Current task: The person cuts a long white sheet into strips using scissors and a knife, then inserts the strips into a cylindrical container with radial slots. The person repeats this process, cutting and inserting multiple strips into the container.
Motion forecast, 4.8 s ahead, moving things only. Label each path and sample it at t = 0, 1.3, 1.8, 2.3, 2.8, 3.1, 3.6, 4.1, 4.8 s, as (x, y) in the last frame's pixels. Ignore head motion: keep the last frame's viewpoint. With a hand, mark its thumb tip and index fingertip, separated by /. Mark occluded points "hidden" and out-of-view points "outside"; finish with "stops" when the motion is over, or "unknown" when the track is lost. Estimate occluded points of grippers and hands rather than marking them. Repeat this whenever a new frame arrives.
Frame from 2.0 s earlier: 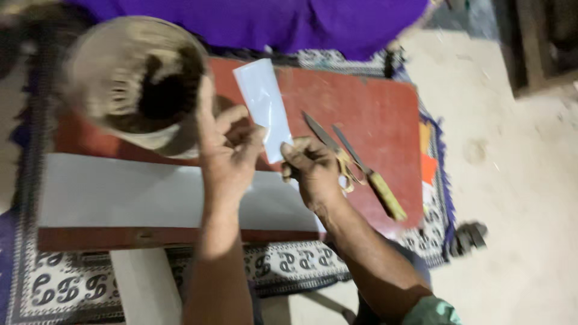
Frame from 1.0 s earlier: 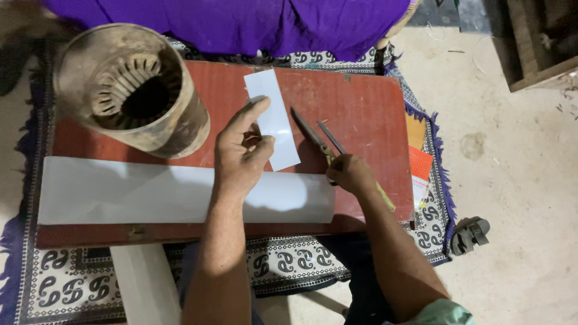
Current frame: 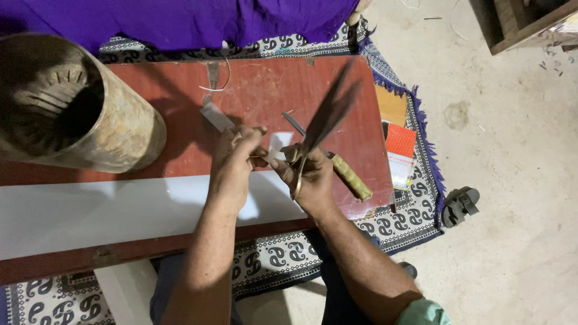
short white strip: (278, 146) (273, 154) (279, 144) (261, 131) (211, 115) (201, 110) (194, 104) stops
brass-handled scissors: (312, 140) (323, 128) (341, 121) (326, 127) (273, 169) (267, 175) (261, 175) stops
left hand: (254, 137)/(250, 131) (276, 154)/(279, 150) (251, 145)/(272, 138) (253, 140)/(240, 113) (217, 132)/(199, 103) (219, 131)/(186, 91) (215, 129)/(181, 94) stops
right hand: (275, 165)/(287, 160) (286, 163)/(300, 160) (299, 156)/(313, 151) (287, 159)/(298, 156) (277, 198)/(278, 189) (264, 218)/(271, 198) (256, 221)/(272, 204) (254, 222)/(273, 205) (256, 214)/(272, 209)

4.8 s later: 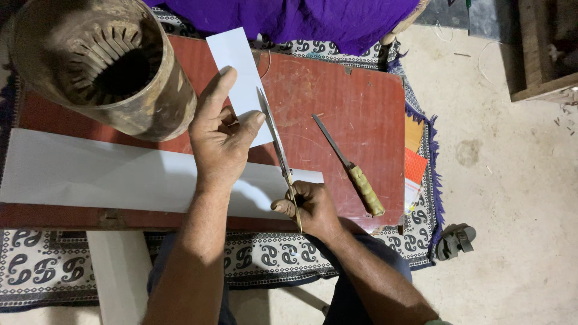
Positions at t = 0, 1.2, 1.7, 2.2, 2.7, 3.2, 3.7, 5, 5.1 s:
metal cylinder with radial slots: (103, 69) (103, 69) (103, 69) (103, 69) (103, 69) (103, 69) (103, 69) (113, 56) (116, 56)
short white strip: (242, 86) (289, 110) (299, 117) (298, 118) (287, 137) (254, 124) (181, 119) (114, 17) (108, 13)
brass-handled scissors: (284, 168) (303, 155) (311, 150) (308, 149) (316, 152) (291, 153) stops
left hand: (260, 116)/(233, 74) (298, 137)/(283, 95) (305, 144)/(296, 102) (305, 143)/(295, 104) (285, 126)/(271, 92) (239, 116)/(238, 103) (182, 109)/(177, 107) (71, 105)/(51, 96) (73, 106)/(52, 97)
right hand: (273, 208)/(288, 206) (285, 188)/(299, 190) (292, 181)/(302, 185) (290, 181)/(297, 184) (313, 172)/(327, 168) (286, 152)/(298, 120) (182, 145)/(168, 94) (130, 3)/outside outside

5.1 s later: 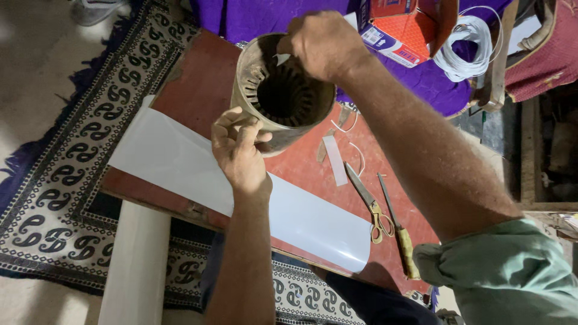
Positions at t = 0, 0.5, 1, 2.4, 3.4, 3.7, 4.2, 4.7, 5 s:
short white strip: (283, 59) (333, 44) (348, 75) hidden hidden hidden hidden (314, 86) (314, 86)
left hand: (255, 123)/(240, 111) (289, 116)/(233, 95) (273, 109)/(231, 96) (240, 108)/(241, 98) (242, 111)/(239, 98) (242, 112)/(239, 99) (243, 111)/(240, 100) (263, 108)/(236, 85) (292, 127)/(272, 102)
right hand: (305, 53)/(297, 50) (332, 58)/(330, 43) (345, 84)/(337, 71) (298, 78)/(311, 80) (307, 83)/(310, 84) (317, 77)/(318, 78) (312, 79)/(316, 80) (317, 106)/(317, 92) (323, 84)/(323, 85)

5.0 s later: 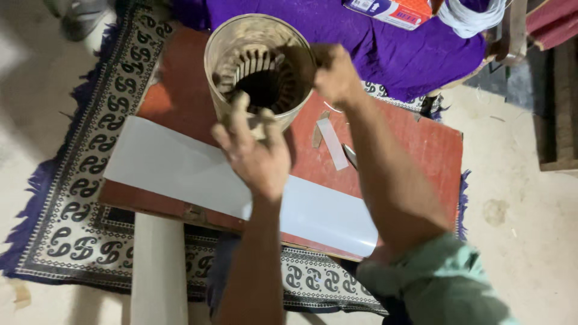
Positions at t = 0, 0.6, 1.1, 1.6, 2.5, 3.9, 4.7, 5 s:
metal cylinder with radial slots: (259, 74) (269, 78) (264, 86) (282, 123) (289, 113) (285, 111) (291, 124) (291, 138)
left hand: (269, 117)/(242, 93) (250, 108)/(218, 88) (259, 111)/(214, 100) (277, 173)/(233, 135) (258, 92)/(295, 68) (234, 102)/(273, 70) (264, 92)/(280, 84) (260, 101)/(265, 96)
right hand: (303, 63)/(306, 65) (311, 85)/(310, 52) (295, 57)/(298, 43) (324, 97)/(322, 81) (329, 89)/(330, 72) (326, 89)/(327, 71) (330, 100)/(331, 83) (332, 112)/(332, 96)

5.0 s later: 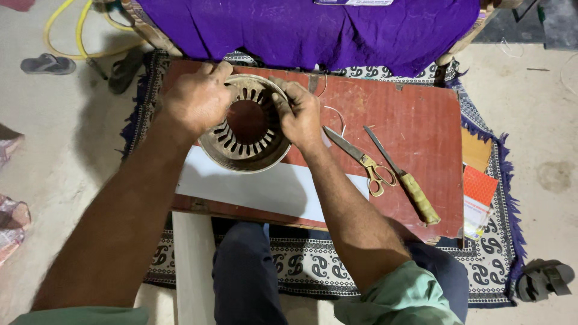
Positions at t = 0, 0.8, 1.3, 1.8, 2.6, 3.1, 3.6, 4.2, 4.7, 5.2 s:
metal cylinder with radial slots: (246, 124) (242, 129) (239, 131) (238, 128) (235, 119) (233, 118) (226, 94) (230, 101) (217, 90) (225, 105)
short white strip: hidden hidden hidden hidden hidden hidden (48, 104) (193, 160) (209, 150) (284, 184)
left hand: (219, 100)/(224, 95) (220, 102)/(216, 101) (227, 107)/(221, 98) (228, 98)/(236, 79) (212, 98)/(207, 96) (212, 100)/(204, 98) (69, 228)/(64, 228) (197, 209)/(194, 205) (206, 198)/(203, 193) (251, 189)/(241, 175)
right hand: (276, 94)/(272, 80) (271, 99)/(266, 85) (269, 104)/(265, 89) (267, 100)/(264, 86) (263, 92)/(259, 75) (262, 89)/(259, 76) (254, 58)/(252, 46) (232, 136)/(263, 88) (220, 99)/(246, 58) (314, 182)/(319, 166)

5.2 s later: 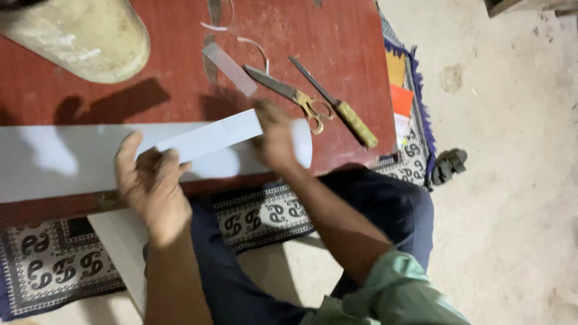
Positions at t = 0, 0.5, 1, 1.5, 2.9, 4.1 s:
short white strip: (210, 137) (265, 167) (236, 196) (234, 202) (239, 219) (237, 229)
long white sheet: (117, 161) (117, 161) (157, 173) (155, 179) (267, 170) (290, 170)
left hand: (171, 155)/(151, 140) (247, 145)/(248, 142) (238, 167)/(238, 161) (237, 172)/(236, 167) (234, 208)/(234, 204) (241, 228)/(238, 224)
right hand: (247, 129)/(248, 108) (310, 160)/(320, 148) (297, 155)/(300, 140) (271, 179)/(291, 175) (347, 140)/(356, 139) (362, 118)/(367, 120)

